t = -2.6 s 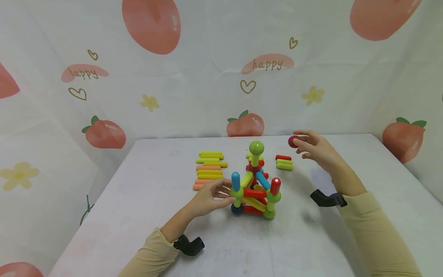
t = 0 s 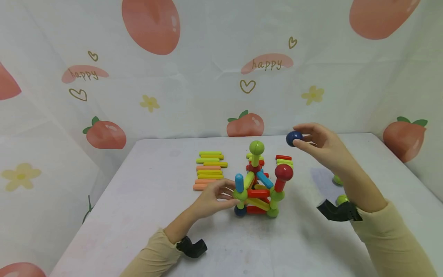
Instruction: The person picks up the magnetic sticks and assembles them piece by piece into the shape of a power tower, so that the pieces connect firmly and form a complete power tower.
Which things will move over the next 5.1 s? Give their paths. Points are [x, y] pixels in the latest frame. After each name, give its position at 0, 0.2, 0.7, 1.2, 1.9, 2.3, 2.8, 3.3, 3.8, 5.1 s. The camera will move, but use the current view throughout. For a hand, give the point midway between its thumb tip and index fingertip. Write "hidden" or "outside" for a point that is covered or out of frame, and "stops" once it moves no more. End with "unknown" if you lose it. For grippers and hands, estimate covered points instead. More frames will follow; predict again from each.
red magnetic ball: [284, 172] [288, 169] [294, 164] [292, 166] stops
dark blue magnetic ball: [294, 138] [276, 146] [249, 174] stops
long peach magnetic stick: [202, 187] [202, 187] [202, 187] [202, 187] [210, 188] [216, 185] [239, 158] [250, 163] [254, 164] [256, 163]
left hand: [237, 196] [241, 198] [245, 201] [241, 199] [211, 190] [219, 184] [237, 159] [246, 165] [251, 165] [218, 185]
right hand: [294, 136] [276, 147] [247, 178] [282, 163] [288, 168] stops

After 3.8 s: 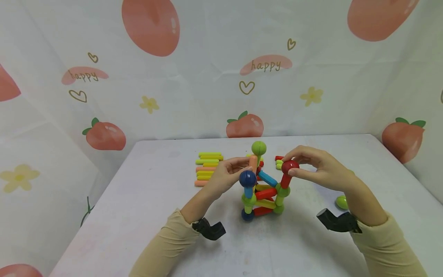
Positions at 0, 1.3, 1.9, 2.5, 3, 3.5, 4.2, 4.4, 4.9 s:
long peach magnetic stick: [201, 183] [212, 184] [231, 145] [267, 177] [269, 181] stops
long yellow magnetic stick: [204, 178] [204, 178] [204, 178] [204, 178] [204, 178] [204, 178] [204, 178] [204, 178] [215, 179]
left hand: [250, 166] [217, 186] [220, 141] [262, 173] [266, 181] [265, 182] [252, 174] [230, 160] [211, 175]

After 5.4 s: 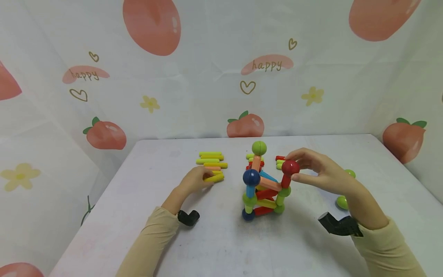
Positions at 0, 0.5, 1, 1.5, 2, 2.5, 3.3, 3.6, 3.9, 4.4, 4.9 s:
long yellow magnetic stick: [214, 178] [234, 142] [273, 147] [275, 158] [273, 164] [272, 166] stops
left hand: [212, 180] [232, 145] [272, 150] [275, 160] [270, 166] [272, 169] [271, 166] [259, 148] [229, 152] [237, 187] [247, 199]

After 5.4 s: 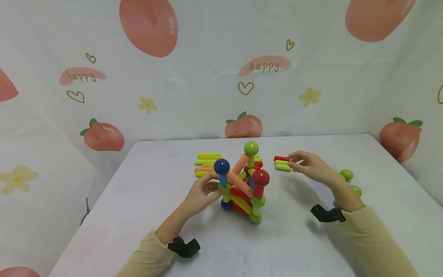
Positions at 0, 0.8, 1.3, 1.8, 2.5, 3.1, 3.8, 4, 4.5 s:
magnetic stick-and-ball tower: [243, 187] [235, 185] [236, 185] [236, 184] [236, 185] [236, 185] [223, 183] [222, 182] [229, 184]
red magnetic ball: [261, 178] [247, 178] [247, 178] [247, 178] [247, 178] [247, 178] [234, 174] [234, 174] [243, 174]
dark blue magnetic ball: [221, 167] [215, 160] [217, 158] [217, 158] [217, 158] [217, 158] [201, 159] [201, 159] [207, 164]
long peach magnetic stick: [239, 165] [235, 163] [236, 163] [236, 163] [236, 163] [236, 163] [222, 162] [222, 162] [225, 163]
long peach magnetic stick: [239, 183] [230, 180] [231, 179] [231, 179] [231, 179] [231, 179] [217, 178] [217, 178] [225, 181]
short lime green magnetic stick: [283, 168] [277, 155] [243, 137] [236, 145] [234, 153] [232, 154] [218, 153] [218, 152] [222, 154]
short red magnetic stick: hidden [261, 177] [261, 177] [261, 177] [261, 177] [261, 177] [259, 178] [259, 178] [256, 153]
left hand: [222, 187] [218, 176] [220, 174] [221, 174] [221, 175] [219, 176] [206, 177] [206, 177] [211, 182]
right hand: [287, 164] [279, 159] [248, 142] [240, 150] [238, 155] [247, 143] [263, 178] [263, 179] [262, 160]

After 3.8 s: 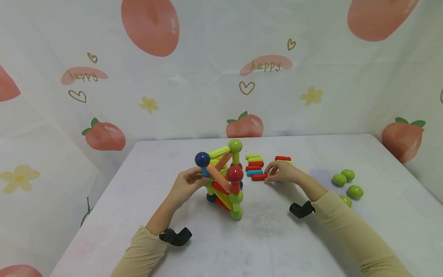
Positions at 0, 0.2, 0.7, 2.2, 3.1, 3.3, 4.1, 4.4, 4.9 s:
magnetic stick-and-ball tower: [224, 182] [223, 182] [230, 184] [236, 185] [227, 182] [223, 182] [240, 180] stops
red magnetic ball: [235, 174] [235, 174] [244, 174] [254, 172] [239, 173] [236, 172] [259, 168] [262, 166] [262, 166]
dark blue magnetic ball: [202, 159] [202, 159] [208, 164] [215, 167] [204, 163] [201, 162] [220, 165] stops
long peach magnetic stick: [223, 162] [223, 161] [226, 163] [231, 164] [223, 161] [220, 160] [233, 162] [232, 161] [231, 159]
long peach magnetic stick: [218, 178] [218, 178] [226, 181] [234, 181] [222, 179] [219, 178] [240, 178] stops
short lime green magnetic stick: [219, 152] [219, 152] [223, 154] [229, 156] [219, 153] [216, 152] [231, 153] stops
short red magnetic stick: [260, 178] [260, 178] [257, 153] [246, 156] [236, 157] [232, 156] [248, 154] stops
short blue magnetic stick: [255, 172] [255, 172] [255, 172] hidden [255, 173] [255, 174] [252, 144] [244, 161] [242, 166]
left hand: [207, 176] [207, 177] [212, 182] [220, 184] [209, 181] [206, 180] [223, 184] [225, 184] [223, 180]
right hand: [264, 178] [264, 179] [263, 160] [250, 166] [259, 174] [259, 176] [257, 150] [249, 167] [249, 170]

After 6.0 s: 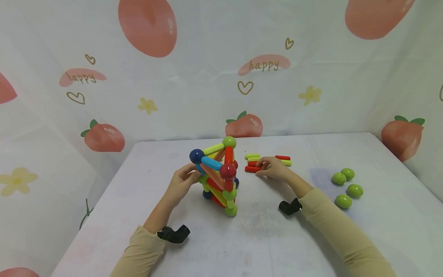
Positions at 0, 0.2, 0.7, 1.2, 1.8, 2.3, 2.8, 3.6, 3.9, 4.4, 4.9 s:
magnetic stick-and-ball tower: [219, 178] [219, 179] [229, 179] [235, 179] [235, 179] [235, 179] [235, 179] [235, 180] [235, 180] [235, 179] [245, 177]
red magnetic ball: [228, 172] [228, 172] [240, 172] [247, 173] stops
dark blue magnetic ball: [197, 156] [197, 156] [208, 156] [214, 156] [214, 156] [214, 156] [214, 156] [214, 156] [214, 156] [215, 155] [226, 149]
long peach magnetic stick: [219, 156] [219, 156] [230, 156] [235, 157] [235, 157] [235, 157] [235, 157] [235, 157] [235, 157] [236, 157] hidden
long peach magnetic stick: [213, 176] [213, 176] [224, 176] [229, 176] [229, 176] [229, 176] [229, 176] [229, 176] [229, 176] [230, 176] [234, 174]
short lime green magnetic stick: [213, 149] [213, 149] [225, 149] [231, 149] [231, 149] [231, 149] [231, 149] [231, 149] [231, 149] [232, 149] [244, 148]
short red magnetic stick: [228, 155] [229, 155] [240, 156] [247, 156] [247, 156] [247, 156] [247, 156] hidden hidden hidden [256, 160]
short blue magnetic stick: [211, 163] [211, 163] [223, 163] [230, 164] [230, 164] [230, 164] [230, 164] [230, 164] [230, 164] [229, 164] [235, 161]
short red magnetic stick: [253, 169] [253, 169] [255, 128] [248, 131] [248, 131] [248, 131] [248, 131] [248, 131] [248, 131] [249, 131] [264, 135]
short lime green magnetic stick: [286, 162] [286, 162] [286, 162] [286, 162] [286, 162] [283, 159] [271, 140] [247, 159] stops
short red magnetic stick: [282, 158] [282, 158] [282, 158] [282, 158] [282, 158] [282, 158] [282, 158] [282, 158] [282, 158] [281, 158] [279, 136]
left hand: [199, 170] [200, 170] [210, 170] [216, 170] [216, 170] [217, 171] [217, 170] [216, 171] [218, 174] [219, 175] [228, 169]
right hand: [255, 171] [256, 170] [255, 125] [250, 123] [281, 155] [285, 162] [274, 136] [256, 144] [274, 138] [285, 158] [283, 131]

